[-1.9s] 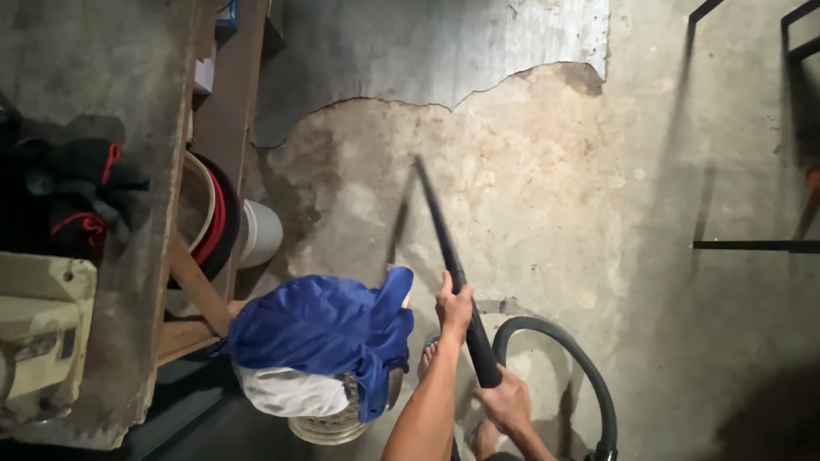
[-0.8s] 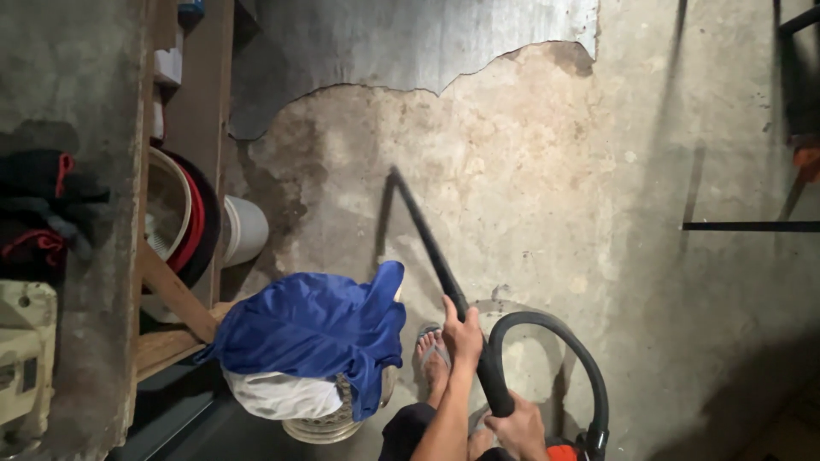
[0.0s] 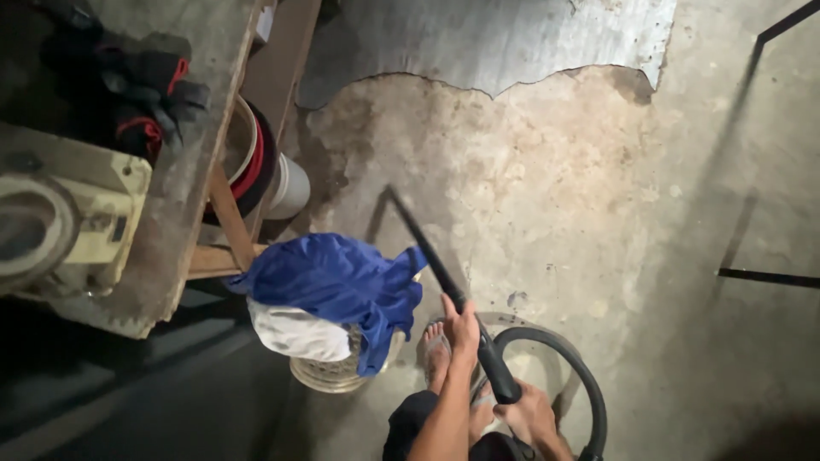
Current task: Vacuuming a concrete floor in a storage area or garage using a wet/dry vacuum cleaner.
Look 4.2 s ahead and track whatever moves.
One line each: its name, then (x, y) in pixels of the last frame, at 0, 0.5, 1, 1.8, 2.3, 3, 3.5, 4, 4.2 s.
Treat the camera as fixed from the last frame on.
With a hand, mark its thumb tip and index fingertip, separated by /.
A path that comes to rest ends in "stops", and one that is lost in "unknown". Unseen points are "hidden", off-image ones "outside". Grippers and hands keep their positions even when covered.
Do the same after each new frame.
black vacuum wand with hose: (446, 282) (467, 311) (482, 325) (437, 297) (447, 236) (439, 156) (475, 204) (501, 320) (505, 353)
left hand: (468, 303)/(441, 294) (488, 326)/(460, 316) (498, 335)/(471, 324) (443, 294)/(433, 293) (458, 236)/(443, 231) (453, 169)/(436, 157) (486, 199)/(482, 199) (517, 333)/(505, 316) (521, 368)/(510, 353)
right hand: (497, 411)/(501, 388) (522, 443)/(527, 417) (539, 454)/(543, 426) (503, 411)/(506, 397) (482, 344)/(490, 327) (456, 233)/(467, 221) (481, 307)/(490, 301) (507, 454)/(516, 440) outside

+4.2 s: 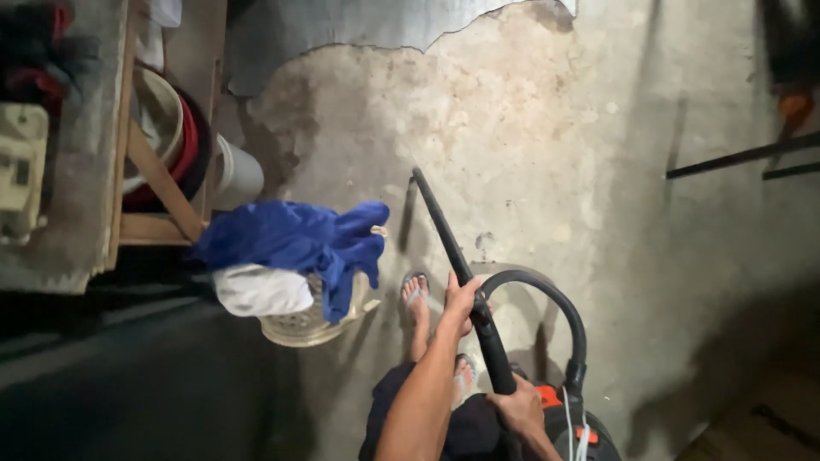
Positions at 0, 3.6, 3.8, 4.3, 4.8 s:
black vacuum wand with hose: (463, 271) (334, 337) (326, 335) (312, 350) (310, 325)
left hand: (479, 280)/(468, 271) (369, 363)/(362, 339) (346, 355)/(345, 337) (327, 354)/(318, 339) (320, 314)/(318, 319)

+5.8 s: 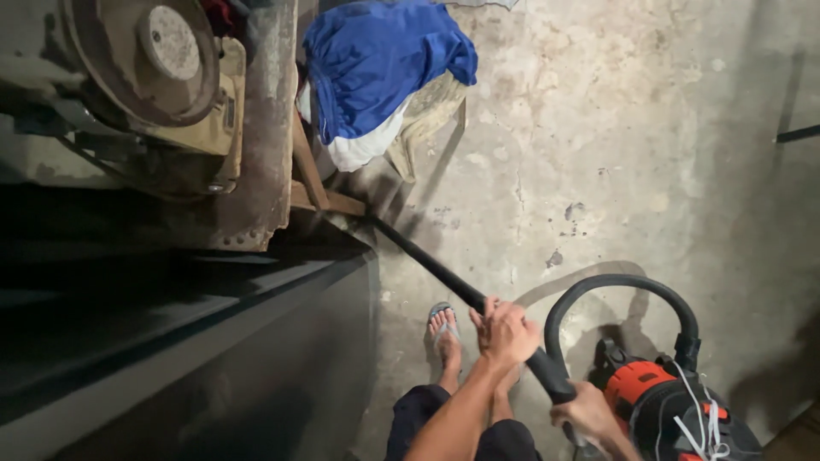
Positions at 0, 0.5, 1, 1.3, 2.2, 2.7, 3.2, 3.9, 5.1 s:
black vacuum wand with hose: (474, 301) (478, 300) (563, 327) (614, 346) (743, 391) (806, 373) (794, 314) outside outside
left hand: (528, 323)/(522, 321) (526, 329)/(518, 327) (605, 376)/(600, 368) (654, 404)/(644, 398) (753, 405)/(739, 392) (818, 387)/(807, 381) (819, 324)/(802, 319) outside outside
right hand: (554, 415)/(557, 407) (536, 423)/(544, 412) outside outside outside (701, 407)/(689, 409) (683, 319)/(668, 333) (707, 317)/(684, 335) outside

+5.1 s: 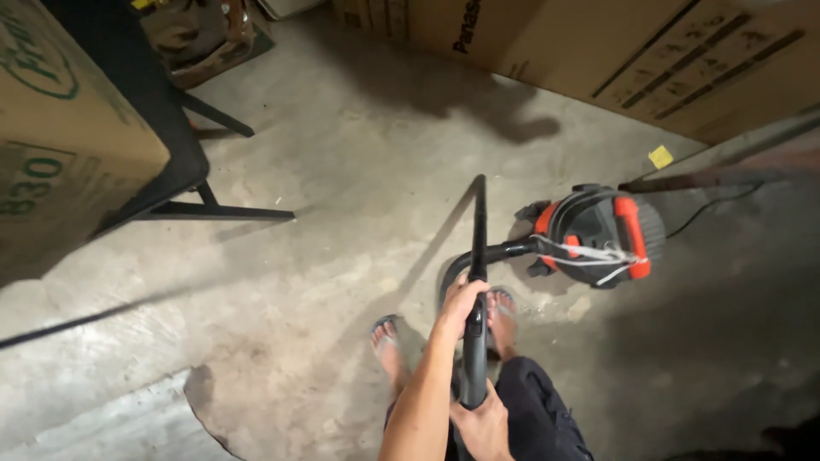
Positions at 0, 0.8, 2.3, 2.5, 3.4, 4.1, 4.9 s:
black vacuum wand with hose: (478, 278) (381, 301) (338, 150) (312, 118) (272, 67) (267, 104) (267, 111)
left hand: (488, 285)/(484, 281) (388, 308)/(384, 299) (344, 155)/(336, 156) (320, 123)/(319, 130) (278, 71)/(271, 77) (271, 107)/(268, 112) (273, 115)/(268, 117)
right hand: (454, 402)/(469, 381) (380, 432)/(399, 408) (361, 247)/(374, 232) (334, 204)/(348, 191) (303, 141)/(313, 129) (309, 183)/(320, 167) (311, 189)/(328, 171)

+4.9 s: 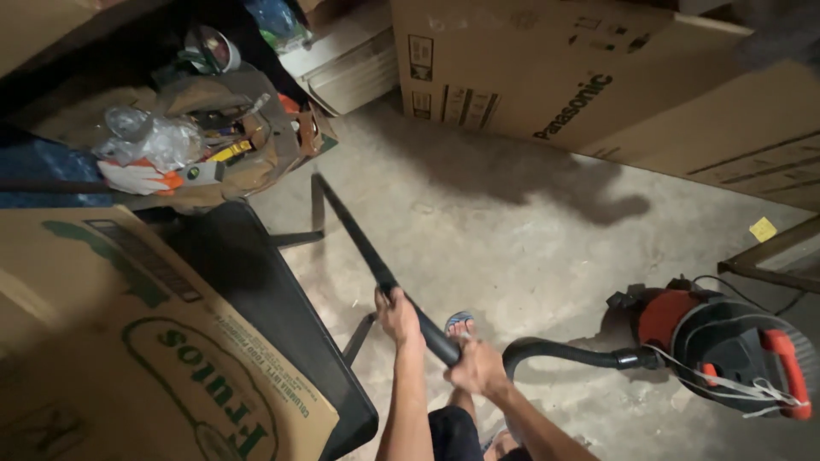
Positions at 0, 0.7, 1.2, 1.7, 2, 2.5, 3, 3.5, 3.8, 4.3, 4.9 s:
black vacuum wand with hose: (386, 279) (403, 288) (411, 229) (465, 219) (527, 245) (650, 296) (749, 347) (812, 335) (813, 306) outside (799, 315)
left hand: (396, 288)/(384, 281) (411, 293)/(402, 290) (417, 227)/(413, 226) (473, 217)/(467, 216) (536, 242)/(524, 235) (652, 300)/(637, 290) (754, 349)/(735, 339) (813, 342)/(795, 333) outside/(803, 311) outside/(800, 308) (799, 323)/(784, 315)
right hand: (451, 374)/(458, 340) (465, 387)/(471, 372) (460, 329)/(465, 303) (494, 333)/(502, 320) (544, 370)/(548, 358) (621, 416)/(626, 411) (702, 438)/(701, 432) (740, 410)/(736, 408) (732, 370)/(731, 369) (738, 376)/(734, 376) (713, 367)/(711, 365)

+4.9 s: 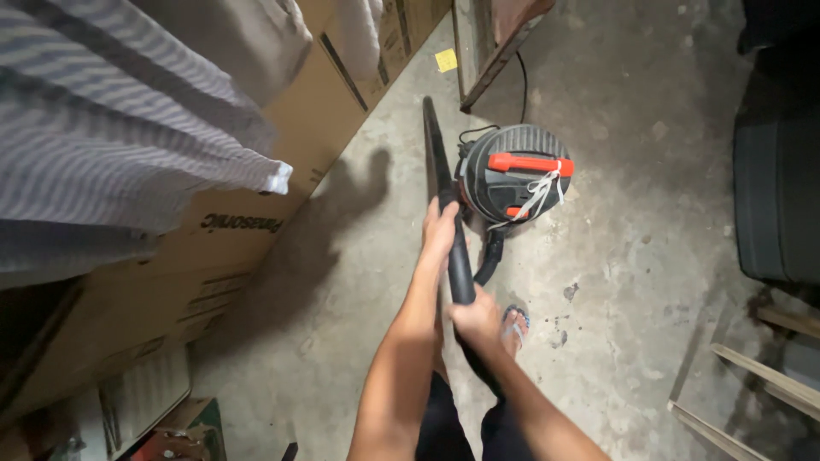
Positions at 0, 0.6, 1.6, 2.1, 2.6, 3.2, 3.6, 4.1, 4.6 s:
black vacuum wand with hose: (448, 201) (439, 256) (473, 279) (464, 164) (467, 138) (477, 204) (518, 252) (468, 277) (501, 322)
small yellow paper scrap: (446, 60) (446, 60) (446, 60) (446, 60) (446, 60) (438, 53) (438, 62) (350, 123) (425, 203)
left hand: (455, 204)/(453, 197) (445, 253)/(441, 252) (472, 274)/(472, 279) (467, 165)/(469, 168) (470, 136)/(471, 136) (484, 195)/(481, 198) (528, 255)/(508, 243) (478, 269)/(462, 263) (509, 327)/(487, 316)
right hand: (451, 308)/(460, 291) (455, 380)/(464, 360) (487, 397)/(494, 367) (457, 267)/(466, 257) (462, 240)/(471, 228) (523, 400)/(535, 371) (551, 356)/(565, 340) (553, 428)/(561, 410) (535, 406)/(543, 403)

